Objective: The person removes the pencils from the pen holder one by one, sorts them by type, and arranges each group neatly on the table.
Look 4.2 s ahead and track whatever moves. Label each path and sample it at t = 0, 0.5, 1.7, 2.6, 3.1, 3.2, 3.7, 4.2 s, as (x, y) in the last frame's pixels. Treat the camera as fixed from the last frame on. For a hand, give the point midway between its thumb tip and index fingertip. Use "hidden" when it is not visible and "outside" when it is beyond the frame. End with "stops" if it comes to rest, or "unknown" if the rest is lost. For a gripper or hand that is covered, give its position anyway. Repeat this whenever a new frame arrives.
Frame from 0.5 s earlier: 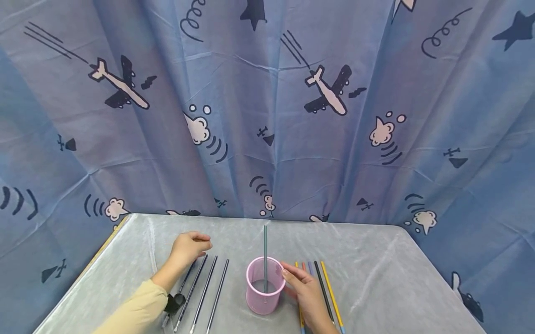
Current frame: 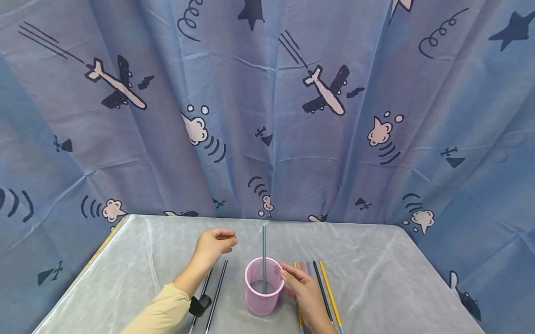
green pencil: (264, 259) (264, 259) (264, 259) (237, 235) (200, 241) (194, 244) (176, 258) (172, 271)
left hand: (246, 237) (266, 238) (275, 239) (240, 214) (207, 218) (203, 220) (192, 230) (194, 244)

